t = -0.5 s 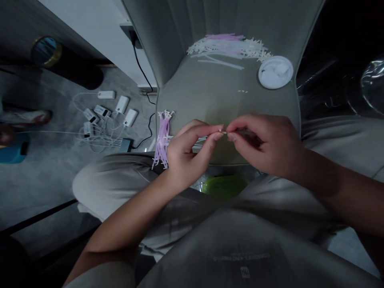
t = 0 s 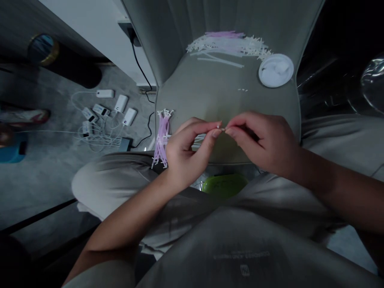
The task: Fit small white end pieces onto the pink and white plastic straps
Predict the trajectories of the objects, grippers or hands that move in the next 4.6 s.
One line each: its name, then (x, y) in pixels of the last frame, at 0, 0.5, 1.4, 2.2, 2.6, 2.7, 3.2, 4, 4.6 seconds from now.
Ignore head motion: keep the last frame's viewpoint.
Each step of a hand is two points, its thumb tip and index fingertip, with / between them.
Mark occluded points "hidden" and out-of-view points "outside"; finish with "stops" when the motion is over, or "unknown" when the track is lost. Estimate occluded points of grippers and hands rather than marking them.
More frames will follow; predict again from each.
right hand: (228, 132)/(225, 134) (228, 133)/(223, 132) (227, 136)/(228, 139) (226, 137)/(223, 138) (227, 140)/(229, 144) stops

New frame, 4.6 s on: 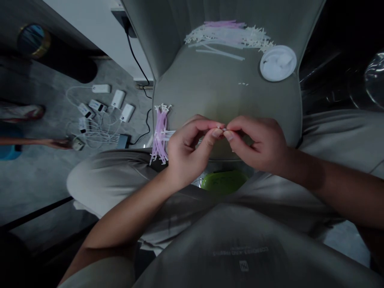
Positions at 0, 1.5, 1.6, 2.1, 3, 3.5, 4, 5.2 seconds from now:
translucent white plastic strap: (226, 130) hidden hidden (255, 155) (247, 154) (245, 155) (246, 156) (248, 153)
small white end piece: (220, 129) (223, 134) (223, 135) (227, 144) (224, 125) stops
left hand: (221, 134)/(224, 128) (222, 138)/(225, 136) (221, 139)/(224, 136) (219, 148)/(229, 143) (229, 146)/(234, 120) (223, 143)/(231, 118) (222, 142)/(230, 119) (224, 137)/(229, 117)
right hand: (227, 137)/(228, 142) (225, 139)/(225, 149) (224, 139)/(226, 149) (226, 145)/(228, 154) (223, 128)/(227, 141) (223, 127)/(224, 139) (222, 129)/(226, 141) (221, 127)/(224, 138)

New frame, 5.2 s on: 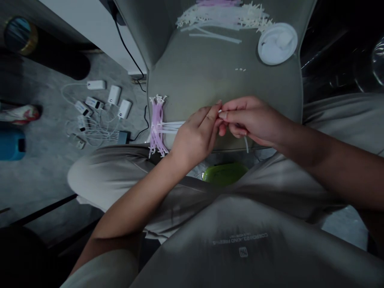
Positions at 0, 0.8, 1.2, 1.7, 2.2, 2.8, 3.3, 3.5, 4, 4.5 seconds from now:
translucent white plastic strap: (245, 141) (243, 138) (244, 143) (240, 147) (239, 149) (245, 139) (235, 140) (234, 140) (232, 144) (233, 147)
left hand: (220, 126)/(225, 104) (219, 128)/(226, 98) (224, 137)/(227, 99) (221, 137)/(225, 108) (219, 136)/(222, 110) (219, 128)/(224, 98) (223, 132)/(228, 101) stops
right hand: (216, 114)/(219, 125) (217, 117)/(223, 128) (215, 118)/(215, 132) (215, 120)/(216, 132) (214, 120)/(218, 133) (213, 113)/(219, 128) (215, 114)/(214, 129) (216, 116)/(215, 129) (213, 116)/(216, 130) (214, 116)/(223, 129)

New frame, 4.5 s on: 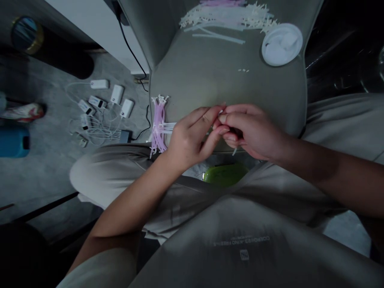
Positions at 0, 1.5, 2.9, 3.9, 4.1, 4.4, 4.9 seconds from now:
small white end piece: (221, 113) (218, 113) (220, 109) (220, 107) (222, 103) (222, 107) hidden
left hand: (224, 132)/(230, 109) (223, 133)/(228, 100) (227, 130)/(228, 103) (221, 128)/(230, 104) (224, 130)/(231, 101) (217, 124)/(226, 105) (215, 123)/(220, 115)
right hand: (217, 117)/(226, 130) (218, 112)/(222, 129) (219, 115)/(217, 132) (216, 114)/(223, 132) (218, 110)/(217, 127) (219, 108)/(228, 132) (218, 107)/(221, 123)

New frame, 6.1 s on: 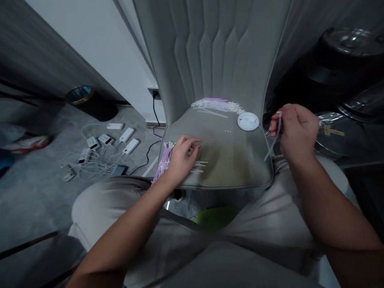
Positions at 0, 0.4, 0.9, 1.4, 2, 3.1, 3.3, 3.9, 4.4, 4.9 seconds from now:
translucent white plastic strap: (275, 138) (304, 124) (312, 113) (307, 109) (304, 110) (223, 159) (217, 161) (217, 165) (218, 167) (219, 168)
left hand: (198, 146)/(201, 141) (209, 127)/(210, 123) (218, 107)/(216, 107) (220, 107)/(219, 107) (220, 105)/(219, 104) (213, 167)/(217, 167) (209, 168)/(214, 167) (214, 171)/(215, 174) (214, 175)/(215, 177) (215, 173)/(218, 174)
right hand: (285, 104)/(276, 118) (323, 80)/(306, 102) (336, 70)/(317, 91) (323, 73)/(313, 89) (326, 72)/(309, 90) (222, 154)/(221, 159) (217, 158)/(216, 163) (215, 167)/(217, 169) (215, 172)/(222, 178) (218, 165)/(224, 175)

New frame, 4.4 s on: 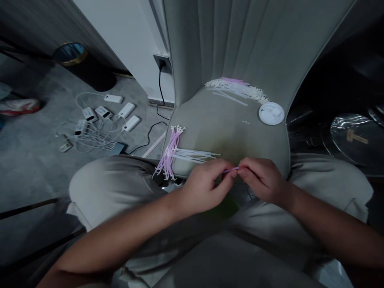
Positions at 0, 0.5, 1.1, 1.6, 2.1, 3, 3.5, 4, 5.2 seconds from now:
right hand: (236, 172)/(242, 179) (242, 164)/(247, 177) (242, 165)/(244, 176) (240, 166)/(243, 178) (239, 166)/(243, 180) (238, 171)/(244, 183) (239, 167)/(244, 178) (236, 168)/(242, 180) (237, 163)/(244, 176)

